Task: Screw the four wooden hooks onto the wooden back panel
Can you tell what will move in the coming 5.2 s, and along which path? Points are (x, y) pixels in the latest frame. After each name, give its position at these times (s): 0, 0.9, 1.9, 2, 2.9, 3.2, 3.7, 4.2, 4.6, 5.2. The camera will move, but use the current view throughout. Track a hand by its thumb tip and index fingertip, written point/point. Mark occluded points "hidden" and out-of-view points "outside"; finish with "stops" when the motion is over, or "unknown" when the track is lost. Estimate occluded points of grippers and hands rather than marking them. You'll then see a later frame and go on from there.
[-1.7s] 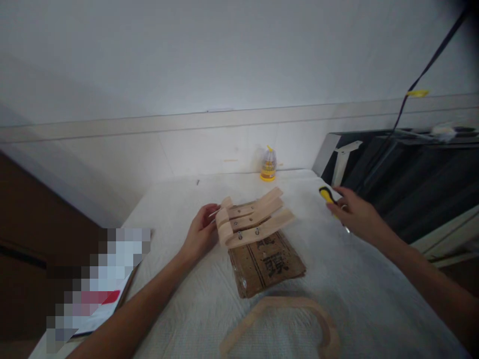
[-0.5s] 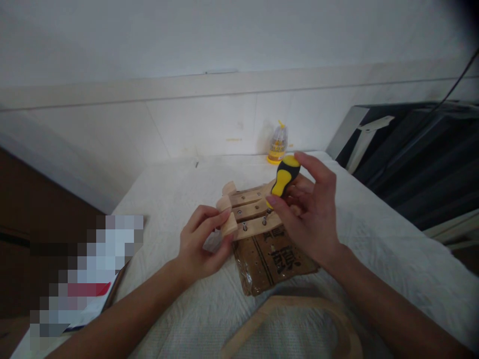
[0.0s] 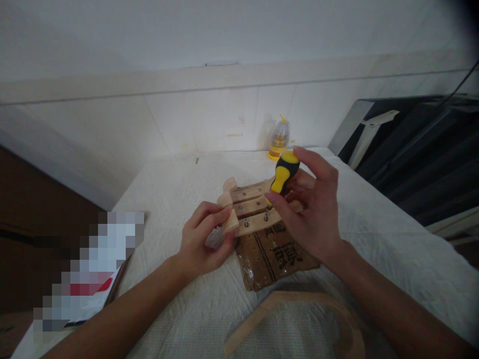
yellow and black screwdriver: (281, 177) (284, 181) (292, 187) (293, 183) (295, 185) (281, 180) (281, 184) (286, 184) (291, 182) (285, 181)
right hand: (267, 198)/(290, 153) (298, 163)/(295, 162) (297, 168)/(304, 168) (313, 164)/(303, 166) (289, 183)/(308, 166) (277, 189)/(286, 155) (278, 191)/(280, 156) (291, 185)/(287, 162) (291, 179)/(301, 163) (284, 185)/(283, 160)

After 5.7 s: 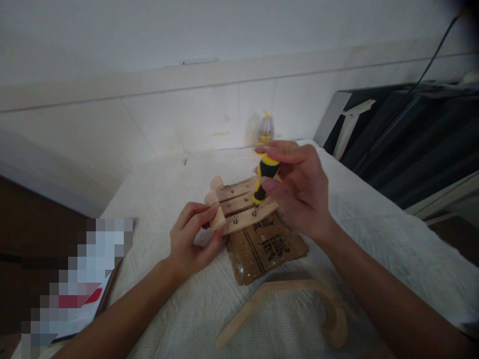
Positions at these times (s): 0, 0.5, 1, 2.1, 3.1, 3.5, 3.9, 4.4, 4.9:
yellow and black screwdriver: (264, 179) (265, 179) (267, 179) (269, 180) (269, 183) (272, 173) (261, 181) (267, 179) (272, 178)
left hand: (221, 226)/(223, 212) (221, 226)/(224, 213) (219, 225)/(222, 213) (220, 226)/(223, 213) (254, 208)/(253, 193) (280, 170)/(272, 171) (276, 179)/(269, 171) (279, 187)/(277, 177) (288, 192)/(270, 189)
right hand: (261, 183)/(266, 161) (270, 178)/(265, 165) (282, 167)/(270, 164) (286, 169)/(271, 165) (278, 176)/(272, 172) (289, 175)/(278, 162) (271, 192)/(257, 161) (281, 172)/(267, 155) (271, 174)/(285, 174)

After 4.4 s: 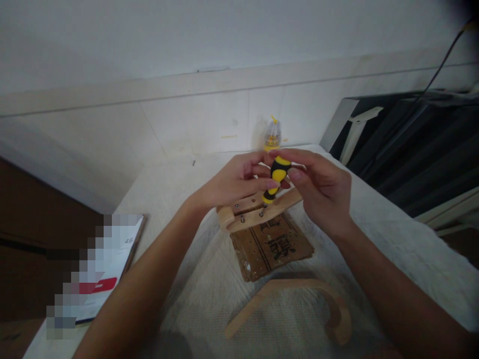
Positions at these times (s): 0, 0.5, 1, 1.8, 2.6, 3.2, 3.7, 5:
left hand: (287, 187)/(285, 178) (295, 192)/(278, 190) (286, 195)/(286, 182) (286, 185)/(282, 185) (289, 208)/(290, 193) (286, 197)/(293, 158) (292, 211)/(301, 155) (285, 197)/(288, 150)
right hand: (290, 173)/(278, 157) (280, 174)/(293, 175) (287, 172)/(274, 163) (274, 172)/(287, 173) (274, 181)/(285, 174) (290, 176)/(285, 170) (271, 177)/(282, 171) (290, 168)/(276, 161)

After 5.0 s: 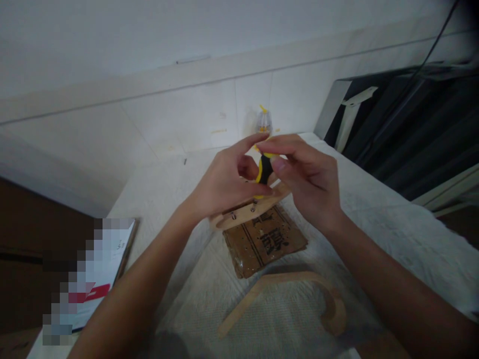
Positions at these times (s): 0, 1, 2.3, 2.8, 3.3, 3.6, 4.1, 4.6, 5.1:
yellow and black screwdriver: (264, 173) (253, 186) (263, 185) (250, 189) (255, 184) (270, 181) (267, 181) (256, 185) (249, 194)
left hand: (273, 191)/(274, 140) (212, 157)/(211, 159) (226, 175)/(222, 176) stops
right hand: (273, 160)/(257, 153) (256, 177)/(248, 172) (258, 180)/(271, 177) (251, 190)/(241, 177) (260, 184)/(263, 178) (261, 173)/(277, 165) (259, 174)/(272, 168) (257, 184)/(259, 178) (256, 195)/(243, 190)

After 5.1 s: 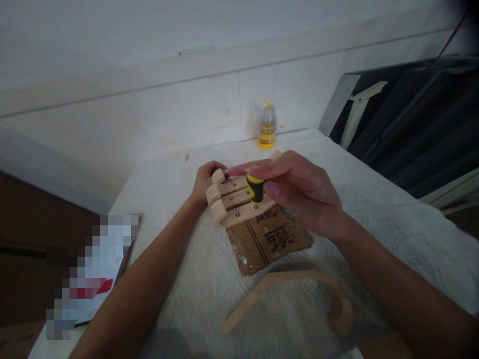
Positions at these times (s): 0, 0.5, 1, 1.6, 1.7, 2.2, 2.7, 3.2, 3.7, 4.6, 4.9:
yellow and black screwdriver: (256, 189) (273, 180) (250, 192) (269, 173) (259, 181) (274, 178) (269, 180) (278, 178) (265, 180) (273, 178) (289, 186)
right hand: (264, 190)/(250, 185) (262, 179)/(276, 168) (254, 193)/(238, 188) (277, 165)/(277, 157) (269, 182)/(256, 171) (263, 173)/(281, 163) (273, 177)/(278, 174) (269, 169)/(286, 166) (264, 179)/(266, 172) (266, 170)/(272, 164) (286, 159)/(285, 174)

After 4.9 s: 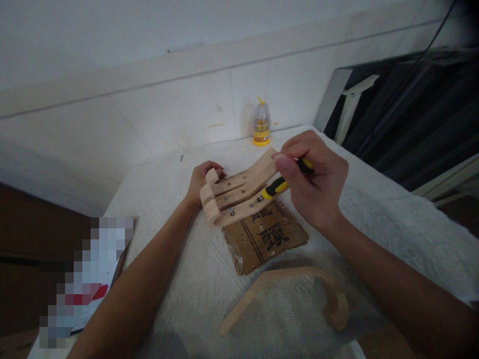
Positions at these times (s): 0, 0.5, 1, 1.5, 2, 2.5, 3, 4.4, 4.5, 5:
yellow and black screwdriver: (281, 183) (261, 184) (261, 181) (274, 180) (264, 178) (269, 182) (260, 180) (262, 180) (263, 181) (270, 178)
right hand: (278, 156)/(278, 172) (270, 167)/(246, 177) (250, 182)/(249, 166) (255, 182)/(260, 177) (252, 193)/(253, 173) (248, 184)/(270, 173) (255, 194)/(243, 174) (259, 178)/(247, 175) (255, 180)/(252, 175) (257, 172)/(265, 154)

